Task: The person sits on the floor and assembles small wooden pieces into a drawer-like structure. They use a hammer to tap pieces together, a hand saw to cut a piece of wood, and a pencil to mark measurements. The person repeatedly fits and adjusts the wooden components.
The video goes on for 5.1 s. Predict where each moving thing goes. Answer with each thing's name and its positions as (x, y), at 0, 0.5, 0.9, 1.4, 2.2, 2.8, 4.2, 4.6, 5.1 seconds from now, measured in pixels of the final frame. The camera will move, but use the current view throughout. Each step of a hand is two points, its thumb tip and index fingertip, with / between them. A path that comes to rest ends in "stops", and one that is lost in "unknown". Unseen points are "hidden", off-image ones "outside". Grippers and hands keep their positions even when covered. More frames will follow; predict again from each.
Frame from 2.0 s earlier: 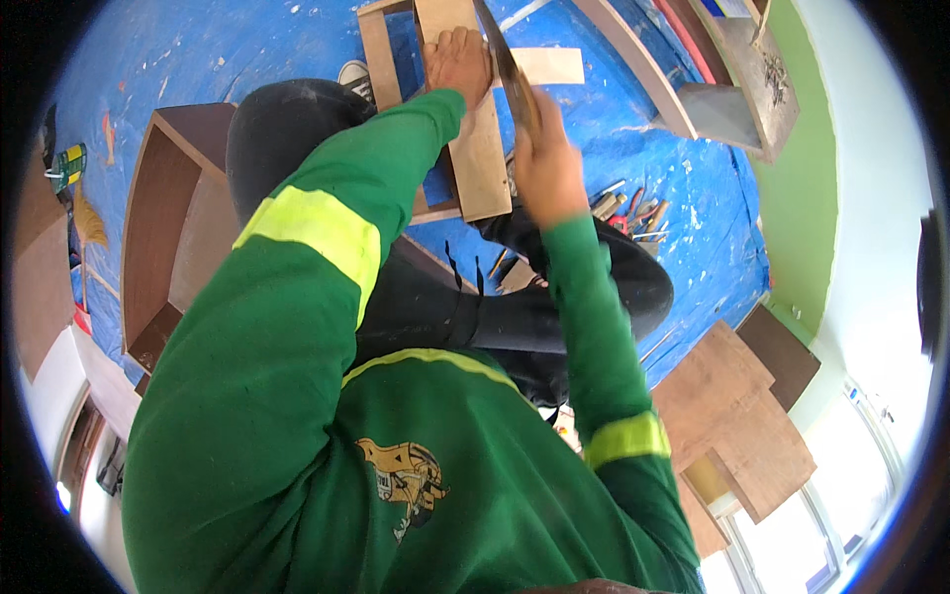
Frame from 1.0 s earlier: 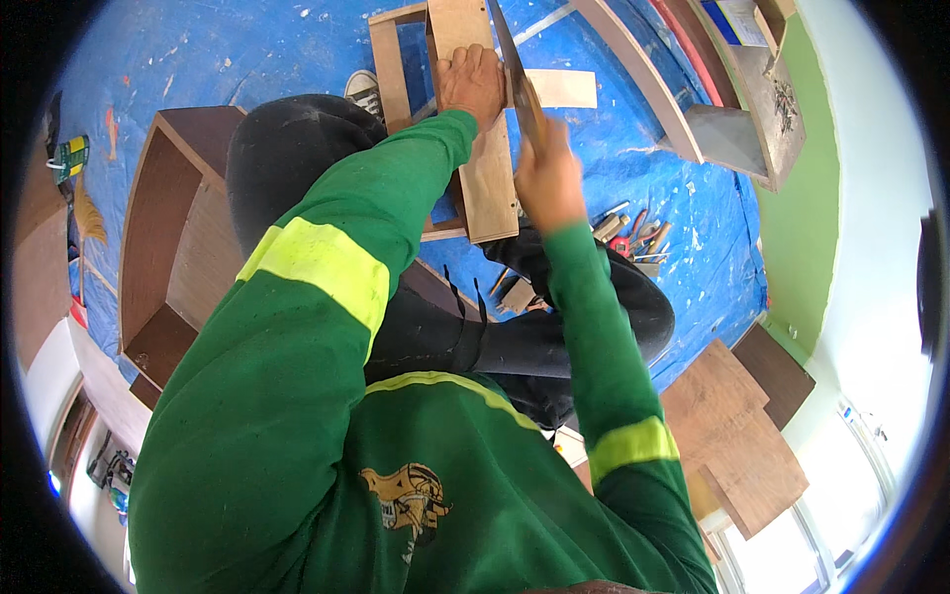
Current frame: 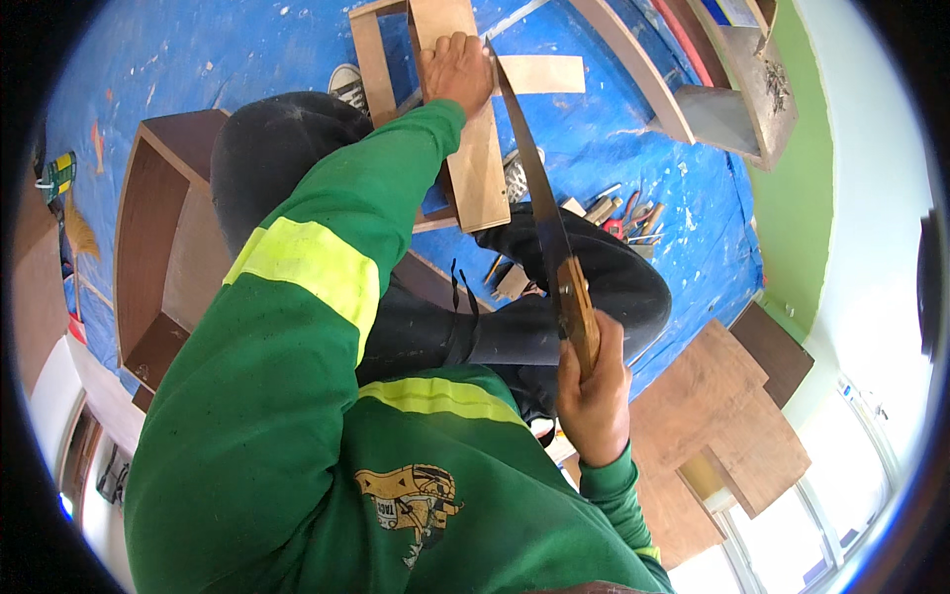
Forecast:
hand saw with wooden handle: (546, 215) (534, 180) (500, 57) (507, 75) (499, 70) (503, 75) (539, 198) (504, 74) (507, 71)
right hand: (570, 331)/(588, 292) (551, 280)/(568, 249) (515, 119)/(531, 109) (521, 152)/(535, 143) (519, 155)/(536, 142) (520, 155)/(534, 142) (561, 297)/(576, 267) (517, 148)/(534, 135) (519, 145)/(535, 132)

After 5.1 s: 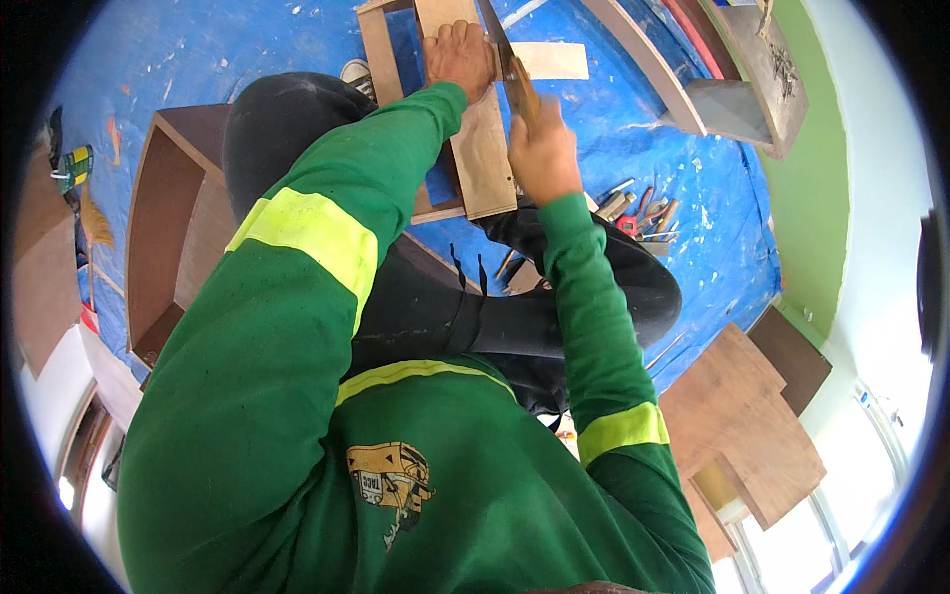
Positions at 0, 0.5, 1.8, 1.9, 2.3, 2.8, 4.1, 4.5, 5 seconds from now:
hand saw with wooden handle: (506, 56) (513, 89) (576, 103) (609, 98) (655, 145) (572, 143) (576, 179) stops
wooden toolbox with handle: (451, 107) (452, 109) (443, 107) (443, 106) (443, 107) (489, 115) stops
short pale plywood strip: (548, 61) (544, 60) (559, 124) stops
small square plywood piece: hidden hidden hidden hidden hidden (484, 96) (455, 20) (412, 49) (378, 38)
small plywood piece with a knot: hidden hidden hidden hidden hidden hidden (538, 287) (538, 287) (523, 275)
left hand: (484, 44)/(474, 38) (481, 40)/(472, 36) (474, 36)/(463, 32) (473, 35)/(461, 30) (473, 67)/(461, 29) (500, 112)/(501, 53) outside outside/(446, 28) (390, 4)/(394, 12)
right hand: (521, 129)/(536, 116) (527, 153)/(540, 136) (591, 165)/(605, 155) (630, 159)/(644, 144) (668, 191)/(667, 183) (551, 223)/(546, 226) (590, 245)/(633, 221) (568, 285)/(565, 290) (504, 273)/(519, 275)

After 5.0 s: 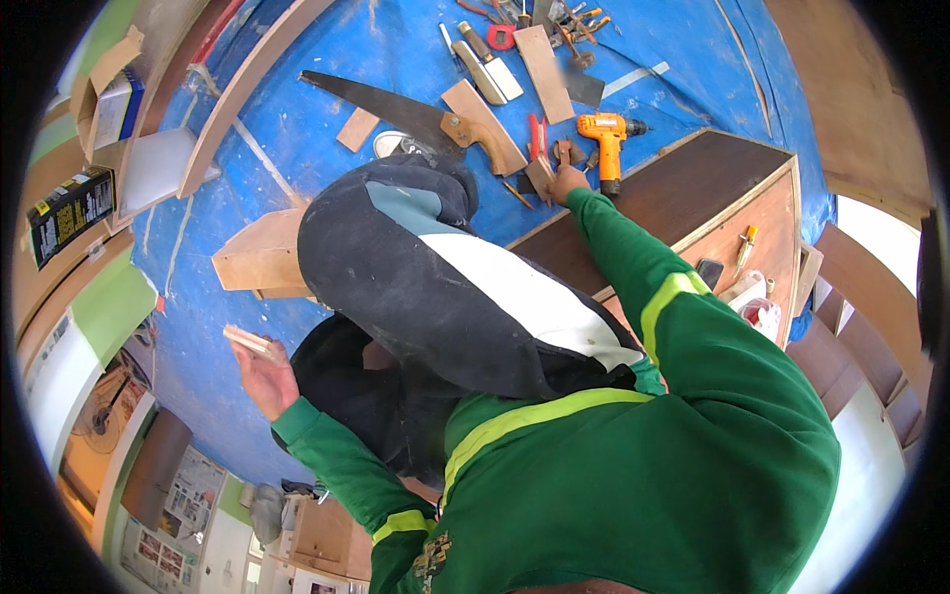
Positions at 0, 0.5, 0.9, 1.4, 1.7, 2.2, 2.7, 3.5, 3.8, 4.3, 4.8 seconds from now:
hand saw with wooden handle: (416, 116) (416, 116) (416, 116) (404, 109) (407, 109) (446, 88) (460, 122) stops
small square plywood piece: (252, 343) (209, 287) (234, 263) (238, 323) (244, 299) (237, 301) (226, 308) (260, 345) (238, 375) (252, 361) hidden
small plywood piece with a knot: (540, 178) (458, 85) (239, 238) (245, 306) (254, 283) (241, 279) (226, 285) (226, 368) (233, 405) (233, 393) (232, 396)
left hand: (227, 350)/(238, 327) (186, 302)/(191, 274) (209, 263)/(225, 224) (209, 324)/(215, 297) (217, 297)/(219, 274) (216, 289)/(210, 279) (202, 301)/(194, 295) (213, 384)/(203, 309) (232, 409)/(199, 322) (234, 382)/(213, 305) unknown
right hand: (545, 185)/(559, 164) (482, 83)/(474, 69) (251, 257)/(256, 213) (468, 127)/(486, 116) (497, 125)/(501, 107) (531, 122)/(535, 110) (514, 92)/(528, 85) (273, 342)/(243, 352) (274, 317)/(234, 336) (271, 316)/(194, 271) (268, 317)/(190, 277)

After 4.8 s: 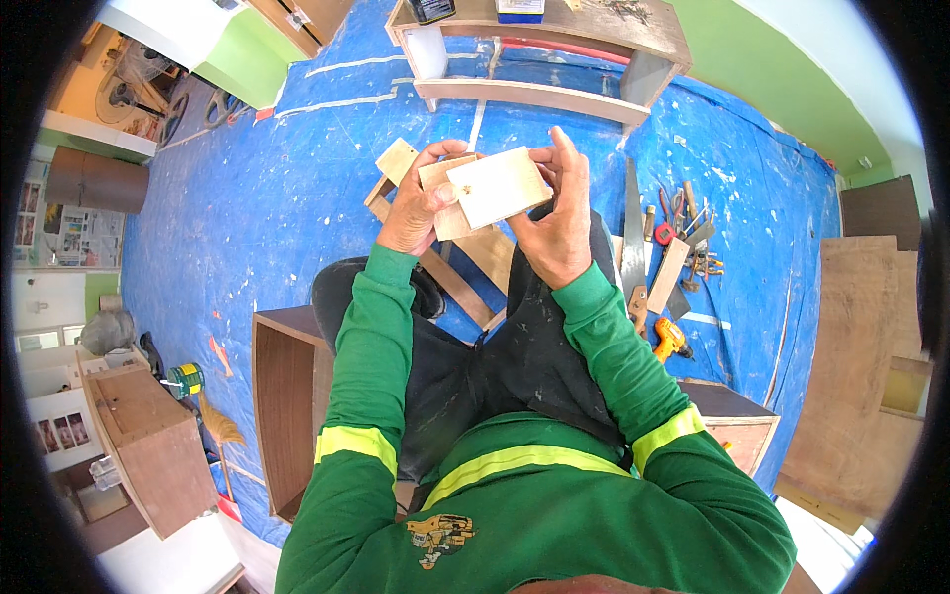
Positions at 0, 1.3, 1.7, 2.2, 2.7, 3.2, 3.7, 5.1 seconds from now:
hand saw with wooden handle: (632, 245) (632, 245) (632, 245) (632, 245) (632, 245) (632, 245) (634, 234) (687, 251)
small square plywood piece: hidden (462, 187) (442, 187) (417, 199) (427, 200) (416, 208) (419, 206) (398, 306)
small plywood piece with a knot: (499, 187) (508, 161) (465, 171) (426, 194) (436, 198) (424, 205) (431, 203) (402, 300)
right hand: (507, 202)/(554, 128) (514, 193)/(520, 161) (462, 214)/(476, 189) (589, 184)/(594, 176) (569, 224)/(576, 229) (590, 239)/(593, 241) (617, 288)/(653, 281) (647, 275)/(661, 265)

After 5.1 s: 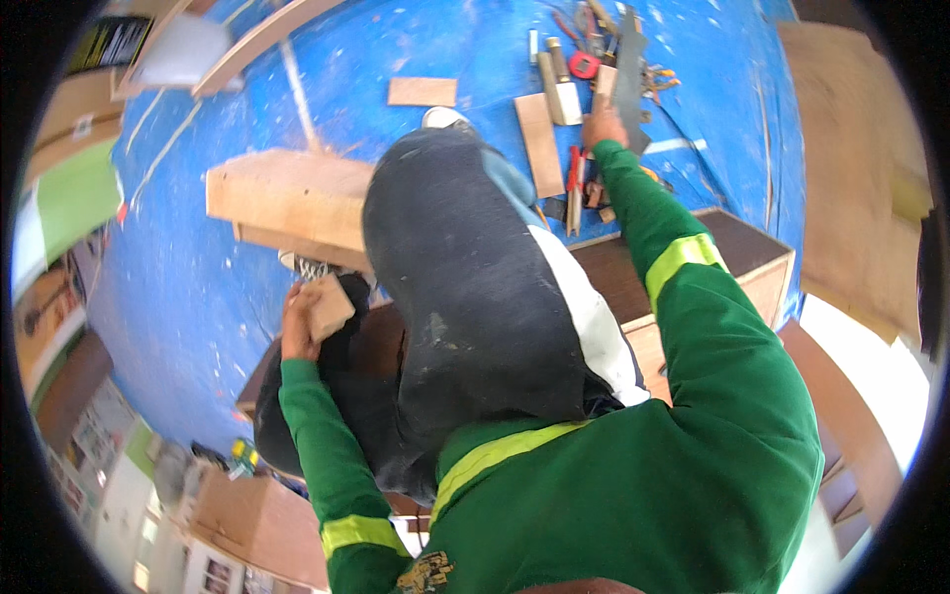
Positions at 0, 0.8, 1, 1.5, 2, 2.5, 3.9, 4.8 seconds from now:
hand saw with wooden handle: (629, 82) (603, 51) stops
wooden toolbox with handle: (304, 205) (338, 180) (348, 161) (355, 157) stops
small square plywood piece: (327, 309) (356, 235) (379, 172) (287, 188) (173, 208) (144, 232) (135, 271) (144, 263)
small plywood piece with a knot: (327, 301) (353, 219) (375, 161) (284, 166) (156, 183) (126, 212) (123, 229) (131, 213)
long plywood strip: (604, 86) (625, 87) (632, 87) (649, 88) (664, 63) (405, 77) (359, 133) (317, 122)
left hand: (312, 288)/(308, 271) (330, 211)/(342, 201) (348, 160)/(354, 161) (267, 165)/(255, 152) (127, 197)/(130, 157) (103, 237)/(108, 213) (82, 269)/(87, 234) (93, 252)/(101, 223)
right hand: (588, 119)/(601, 100) (607, 86)/(624, 75) (623, 80)/(642, 71) (709, 119)/(705, 103) (682, 31)/(657, 18) (395, 94)/(386, 92) (382, 129)/(372, 120) (346, 109)/(336, 109)

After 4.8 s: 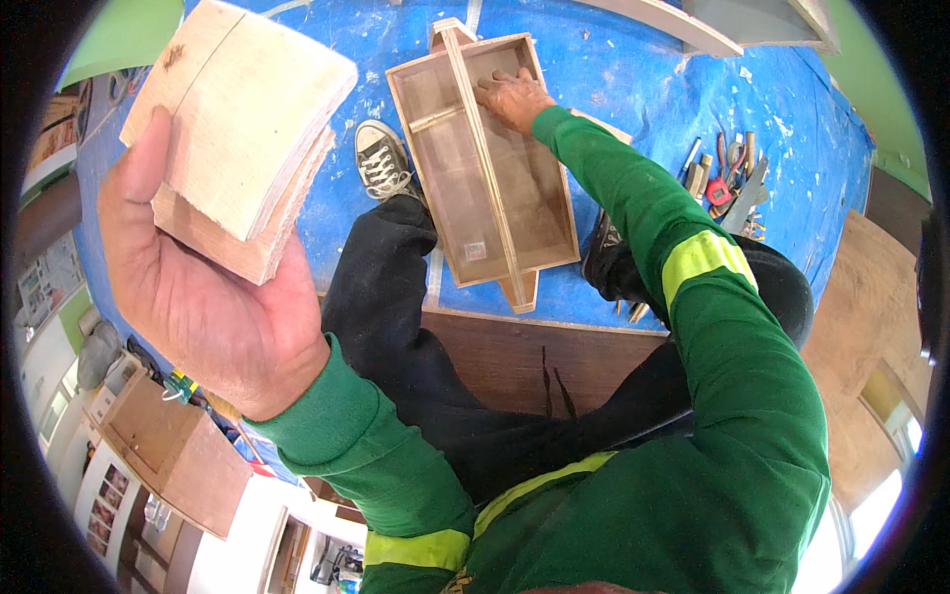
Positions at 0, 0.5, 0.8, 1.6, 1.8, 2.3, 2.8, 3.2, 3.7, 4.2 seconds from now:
small square plywood piece: (237, 230) (246, 220) (250, 211) (230, 145) (314, 122) (499, 141) (494, 101) (464, 37) (311, 143) (297, 168)
small plywood piece with a knot: (240, 114) (248, 110) (255, 104) (233, 63) (342, 36) (555, 77) (551, 61) (559, 10) (362, 80) (366, 112)
long plywood strip: (468, 104) (470, 107) (471, 108) (671, 125) stops
medium brown plywood strip: hidden (667, 216) (667, 216) (667, 216) (667, 216) (667, 216) (673, 218) (665, 131) (508, 142) (501, 111)
left hand: (124, 163)/(158, 100) (140, 139)/(176, 85) (146, 136)/(181, 89) (170, 73)/(206, 31) (278, 25)/(306, 1) (550, 23)/outside (525, 9)/outside outside (248, 57)/(283, 20) (245, 91)/(281, 54)
right hand: (495, 104)/(481, 96) (483, 105)/(473, 99) (481, 107)/(470, 99) (696, 141)/(692, 137) (694, 207)/(696, 207) (651, 224)/(659, 235) (646, 220)/(657, 222) (643, 138)/(657, 114) (505, 133)/(499, 117) (484, 123)/(454, 113)

